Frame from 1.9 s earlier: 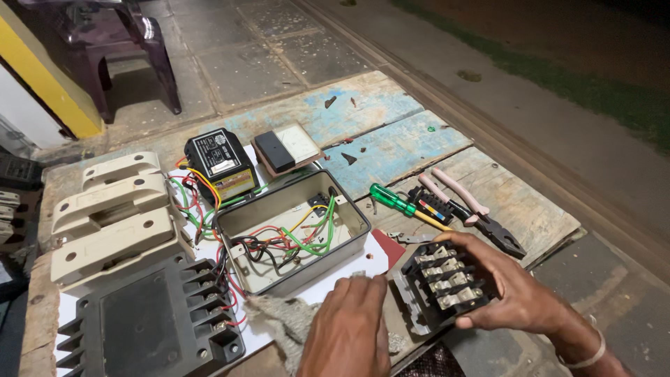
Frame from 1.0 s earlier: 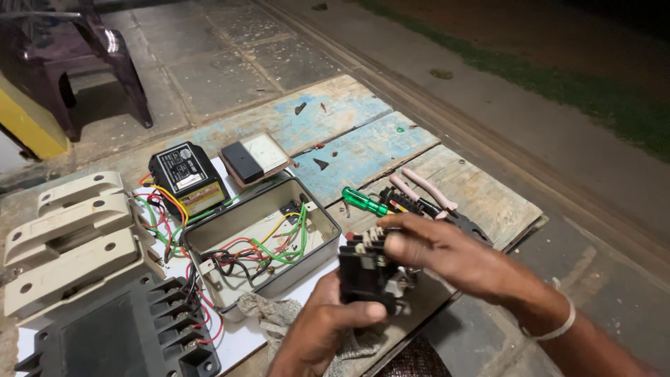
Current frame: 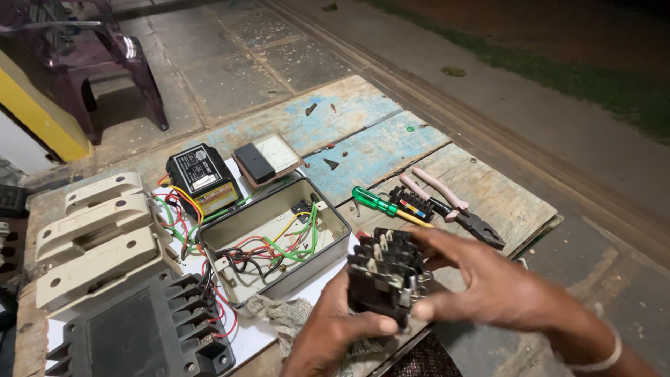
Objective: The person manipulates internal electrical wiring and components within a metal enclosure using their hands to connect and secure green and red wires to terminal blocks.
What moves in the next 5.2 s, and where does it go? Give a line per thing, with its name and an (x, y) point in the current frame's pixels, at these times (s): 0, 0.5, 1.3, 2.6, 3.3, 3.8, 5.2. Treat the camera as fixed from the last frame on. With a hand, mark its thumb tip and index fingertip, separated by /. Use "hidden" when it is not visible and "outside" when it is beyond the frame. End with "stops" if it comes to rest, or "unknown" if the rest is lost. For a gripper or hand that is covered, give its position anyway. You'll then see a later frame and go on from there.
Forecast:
black contactor block with metal terminals: (385, 276) (429, 289) (413, 280) stops
black plastic contactor cover: (412, 204) (412, 204) (412, 204) (412, 204) (412, 204) (403, 198) (406, 230)
left hand: (389, 327)/(394, 265) (424, 333)/(397, 256) (425, 317)/(392, 248) (359, 304)/(343, 271) (337, 290)/(335, 283) (363, 293)/(361, 276) (415, 267)/(380, 189)
right hand: (419, 309)/(396, 245) (439, 333)/(423, 241) (407, 220)/(400, 221) (301, 210)/(296, 206) (362, 154)/(354, 150) (406, 213)/(413, 196) (418, 224)/(398, 215)

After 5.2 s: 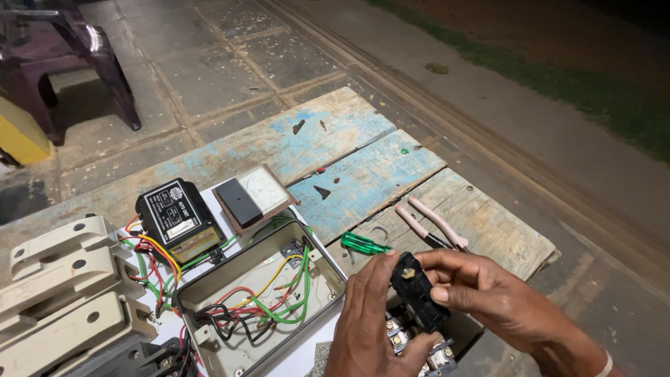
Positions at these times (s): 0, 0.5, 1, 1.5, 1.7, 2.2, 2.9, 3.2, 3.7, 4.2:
black contactor block with metal terminals: (419, 347) (419, 347) (419, 347) (410, 358) (405, 360) (410, 366) (440, 357) (420, 348) stops
black plastic contactor cover: (419, 291) (425, 299) (398, 309) (435, 344) (427, 348) (431, 345) (471, 331) (471, 311) (481, 311) (450, 269)
left hand: (432, 340)/(391, 250) (428, 342)/(423, 269) (417, 356)/(372, 264) outside/(404, 299) outside/(399, 300) outside/(399, 297) outside/(449, 282) outside/(382, 290) outside/(397, 300) outside/(399, 306)
right hand: (435, 289)/(408, 268) (439, 291)/(419, 270) (458, 274)/(435, 260) (460, 315)/(437, 294) (461, 321)/(436, 299) outside/(431, 313) outside/(457, 279) (495, 348)/(468, 262) (510, 346)/(479, 246) (447, 307)/(453, 233)

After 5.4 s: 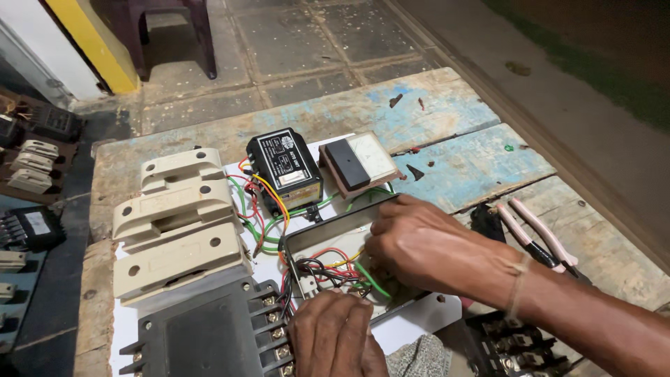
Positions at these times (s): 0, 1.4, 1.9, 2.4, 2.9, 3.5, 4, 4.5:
black contactor block with metal terminals: (515, 348) (515, 348) (531, 360) (533, 362) (531, 366) (528, 364) stops
small metal contact strip: hidden hidden (562, 325) (543, 335) (547, 338) (538, 347) (533, 349) (531, 346)
left hand: (357, 326)/(364, 302) (487, 372)/(486, 353) outside/(506, 307) outside/(514, 309) outside/(516, 319) outside/(505, 327) outside/(495, 312) outside/(494, 323)
right hand: (384, 271)/(379, 261) (563, 280)/(540, 273) (582, 325)/(562, 315) (566, 339)/(548, 324) (569, 342)/(552, 333) (558, 357)/(545, 346) (553, 357)/(539, 344) (552, 357)/(538, 345)

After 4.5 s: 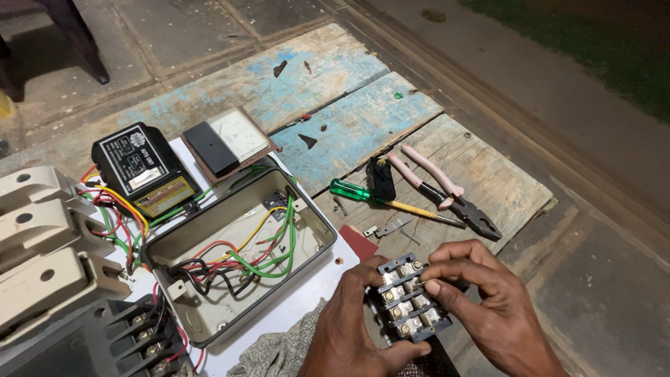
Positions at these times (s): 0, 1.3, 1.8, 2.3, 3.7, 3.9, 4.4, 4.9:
left hand: (424, 351)/(379, 271) (425, 351)/(405, 287) (423, 351)/(405, 288) (426, 351)/(407, 288) (368, 295)/(353, 283) (362, 297)/(354, 280) (358, 301)/(351, 277) (362, 296)/(354, 280)
right hand: (432, 288)/(422, 280) (421, 287)/(416, 281) (441, 281)/(430, 274) (449, 305)/(423, 283) (243, 214)/(237, 200) (254, 214)/(254, 207) (262, 217)/(273, 215) (249, 221)/(252, 217)

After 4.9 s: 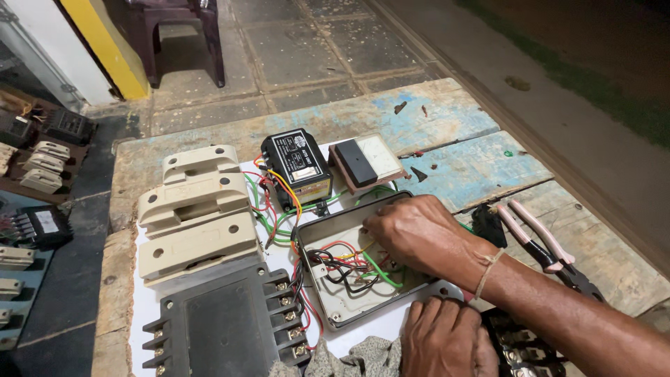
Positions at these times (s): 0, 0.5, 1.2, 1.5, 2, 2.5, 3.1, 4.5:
black contactor block with metal terminals: (526, 351) (526, 351) (529, 352) (532, 354) (516, 351) (511, 348) stops
small metal contact strip: hidden hidden (550, 324) (540, 339) (533, 340) (524, 338) stops
left hand: (480, 336)/(473, 318) (478, 334)/(470, 313) (499, 351)/(498, 321) (525, 371)/(522, 338) (518, 374)/(520, 340) outside/(514, 340) outside/(510, 338) outside/(513, 343)
right hand: (383, 236)/(386, 232) (372, 234)/(378, 231) (569, 328)/(557, 316) (558, 351)/(544, 341) (541, 344)/(552, 329) (536, 349)/(531, 333) (535, 348)/(547, 334) (538, 356)/(533, 333)

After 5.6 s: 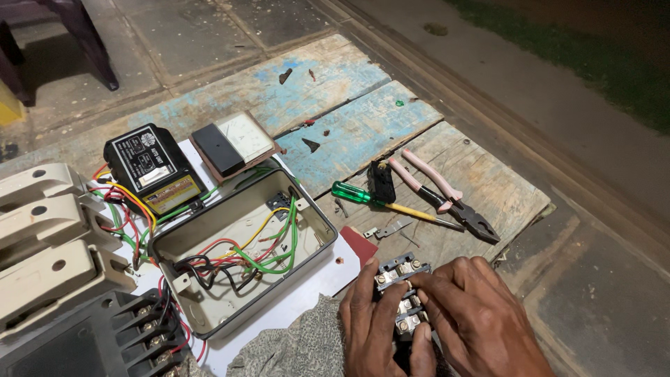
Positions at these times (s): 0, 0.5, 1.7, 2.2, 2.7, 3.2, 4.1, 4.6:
bunch of green, red, yellow and black wires: (241, 261) (241, 261) (241, 261) (241, 261) (212, 265) (219, 259) (228, 250) (227, 249)
left hand: (419, 326)/(398, 284) (419, 325)/(399, 286) (368, 322)/(351, 290) (221, 323)/(216, 304) (173, 313)/(161, 276) (204, 304)/(204, 281) (220, 302)/(206, 257) (235, 298)/(227, 271)
right hand: (427, 302)/(415, 270) (428, 302)/(416, 272) (461, 287)/(444, 269) (386, 263)/(382, 242) (253, 245)/(240, 236) (225, 250)/(229, 243) (227, 201)/(208, 177) (244, 246)/(234, 231)

